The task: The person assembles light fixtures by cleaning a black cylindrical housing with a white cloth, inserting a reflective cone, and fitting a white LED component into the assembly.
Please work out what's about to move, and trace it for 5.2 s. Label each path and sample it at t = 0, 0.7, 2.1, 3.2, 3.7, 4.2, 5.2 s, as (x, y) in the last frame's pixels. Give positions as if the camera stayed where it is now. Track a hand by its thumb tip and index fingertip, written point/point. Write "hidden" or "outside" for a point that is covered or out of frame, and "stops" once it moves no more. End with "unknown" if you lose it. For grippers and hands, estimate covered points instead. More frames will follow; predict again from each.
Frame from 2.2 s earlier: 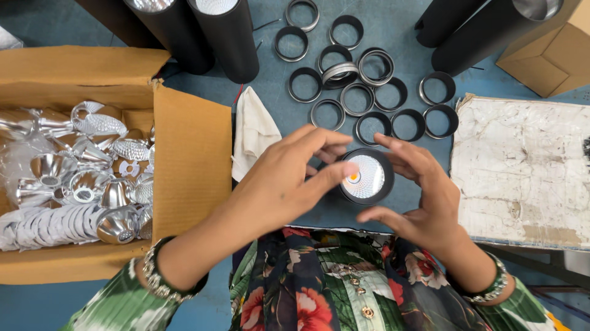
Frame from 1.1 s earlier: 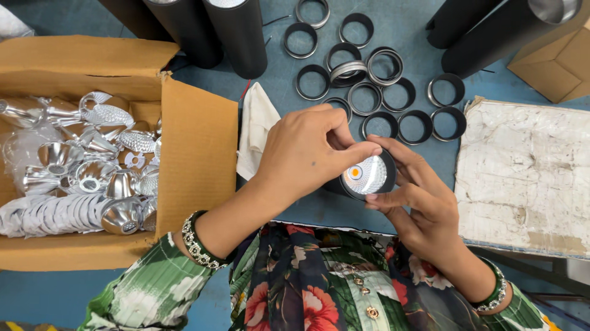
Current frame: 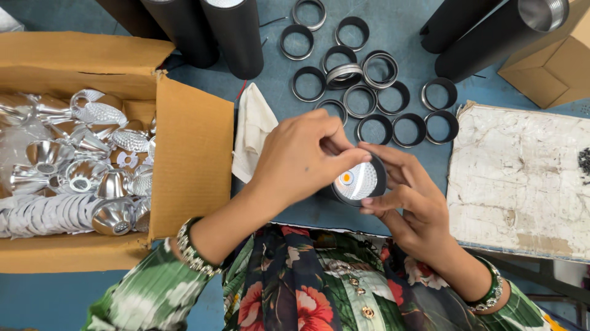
black cylindrical housing with reflector and ring: (356, 177) (347, 184) (349, 191) (340, 197) (341, 195) (340, 197) (342, 202)
left hand: (363, 158)/(340, 154) (346, 166)/(339, 160) (351, 172)/(331, 169) (333, 182)/(322, 173) (333, 181)/(324, 174) (334, 183)/(325, 176) (340, 180)/(324, 179)
right hand: (363, 206)/(368, 199) (360, 214)/(370, 202) (367, 212)/(364, 217) (356, 223)/(363, 207) (357, 223)/(361, 210) (361, 223)/(362, 208) (357, 222)/(353, 221)

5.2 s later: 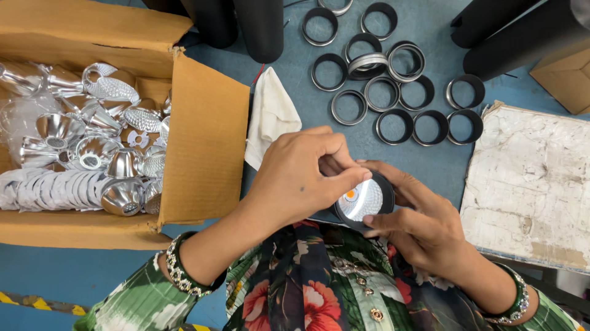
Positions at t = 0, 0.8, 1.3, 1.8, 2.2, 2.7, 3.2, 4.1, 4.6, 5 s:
black cylindrical housing with reflector and ring: (361, 198) (358, 199) (357, 199) (362, 197) (353, 207) (358, 196) (358, 203) (352, 213) (349, 177) outside
left hand: (363, 174)/(345, 173) (355, 178)/(331, 180) (355, 179)/(336, 180) (364, 173)/(339, 173) (346, 184)/(332, 182) (356, 179)/(333, 179) (346, 183)/(331, 177) (334, 291)/(349, 181) (306, 228)/(301, 161) (218, 190)/(197, 153)
right hand: (374, 219)/(372, 218) (372, 221)/(373, 219) (377, 218)/(376, 213) (375, 222)/(377, 207) (375, 222)/(376, 214) (372, 219)/(376, 210) (378, 219)/(382, 211) (353, 253)/(355, 214) (345, 205)/(387, 132) outside

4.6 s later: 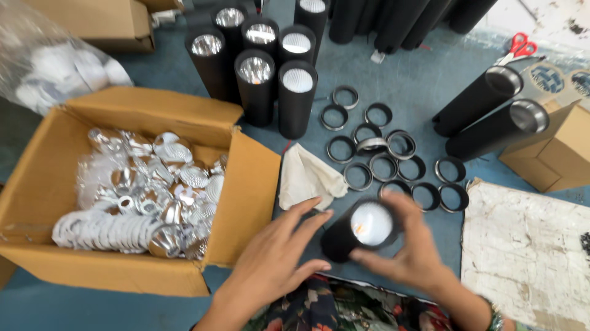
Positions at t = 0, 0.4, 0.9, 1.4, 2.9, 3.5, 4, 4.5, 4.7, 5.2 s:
black cylindrical housing with reflector and ring: (360, 230) (364, 35) (331, 65) stops
black cylindrical housing: (498, 131) (498, 131) (498, 131) (490, 128) (369, 235) (365, 244) (372, 239) (373, 248) stops
white cloth: (309, 178) (309, 178) (309, 178) (309, 178) (357, 227) (336, 197) (340, 224) (339, 206) (345, 205) (368, 258)
left hand: (326, 269)/(325, 211) (254, 234)/(242, 202) (259, 226)/(253, 208) (258, 225)/(255, 222) (406, 286)/(377, 234) (352, 240)/(356, 238) (385, 300)/(371, 242) (347, 242)/(353, 240) (344, 241)/(348, 234) (352, 268)/(371, 257)
right hand: (357, 253)/(388, 193) (354, 45)/outside (364, 61)/(421, 7) (489, 116)/(538, 106) (368, 226)/(385, 201) (354, 246)/(375, 207) (362, 236)/(378, 208) (355, 253)/(375, 214) (354, 248)/(375, 211) (362, 246)/(383, 212)

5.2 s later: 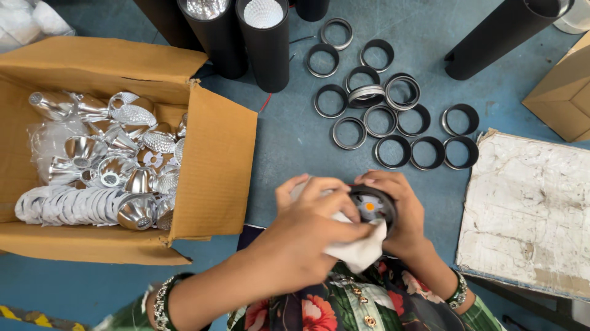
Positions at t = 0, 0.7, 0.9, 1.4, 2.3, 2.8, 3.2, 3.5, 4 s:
black cylindrical housing: (371, 210) (400, 202) (396, 192) (367, 185) stops
white cloth: (350, 237) (226, 173) (285, 183) (273, 187) stops
left hand: (333, 248)/(354, 236) (221, 170)/(214, 147) (295, 206)/(300, 175) (147, 139)/(153, 123) (158, 143)/(153, 132) (122, 114)/(111, 96) (147, 105)/(145, 86) (142, 116)/(137, 103) (142, 100)/(134, 92)
right hand: (347, 219)/(371, 183) (368, 215)/(411, 174) (370, 200)/(415, 165) (346, 203)/(382, 157) (348, 201)/(377, 157) (351, 200)/(382, 155) (351, 200)/(383, 154) (350, 203)/(381, 156) (348, 206)/(378, 154)

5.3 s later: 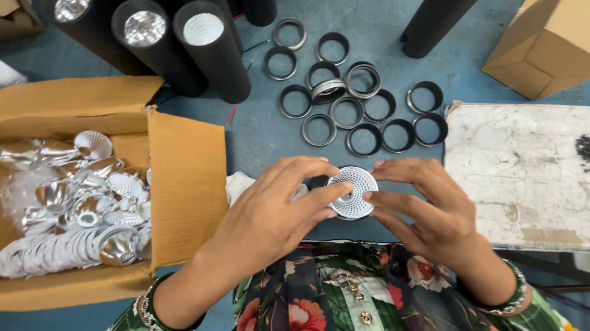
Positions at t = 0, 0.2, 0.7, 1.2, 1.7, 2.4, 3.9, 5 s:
black cylindrical housing: (348, 197) (348, 197) (348, 197) (348, 197) (348, 197) (348, 197) (348, 197) (349, 210)
silver reflector cone: (352, 192) (350, 195) (358, 191) (336, 195) (344, 198) (344, 197) (346, 196) (345, 209)
left hand: (325, 217)/(343, 188) (326, 220)/(332, 206) (331, 228)/(336, 213) (323, 229)/(324, 206) (329, 231)/(338, 186) (314, 221)/(327, 199) (324, 230)/(333, 206) (338, 195)/(339, 180)
right hand: (368, 212)/(370, 193) (369, 213)/(369, 196) (390, 209)/(380, 191) (359, 222)/(352, 188) (358, 221)/(357, 182) (350, 219)/(356, 207) (341, 228)/(358, 218) (338, 242)/(353, 231)

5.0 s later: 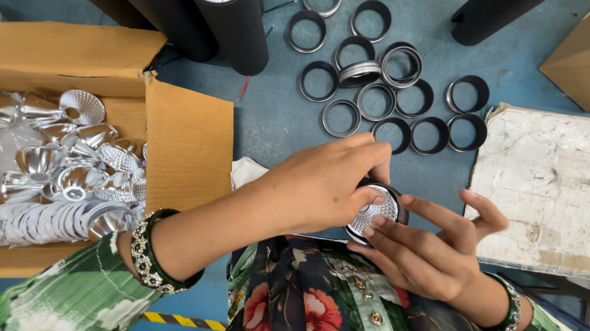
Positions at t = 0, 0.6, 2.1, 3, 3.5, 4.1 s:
black cylindrical housing: (376, 211) (372, 212) (370, 199) (370, 199) (370, 199) (374, 206)
silver reflector cone: (373, 211) (370, 212) (376, 201) (376, 194) (381, 203) (376, 206)
left hand: (370, 196)/(372, 179) (372, 200)/(371, 182) (352, 233)/(353, 218) (353, 223)/(358, 208) (374, 202)/(374, 173) (374, 192)/(374, 175)
right hand: (359, 243)/(379, 235) (354, 243)/(379, 232) (372, 237)/(389, 215) (383, 223)/(398, 208) (380, 239)/(396, 220) (375, 244)/(377, 228)

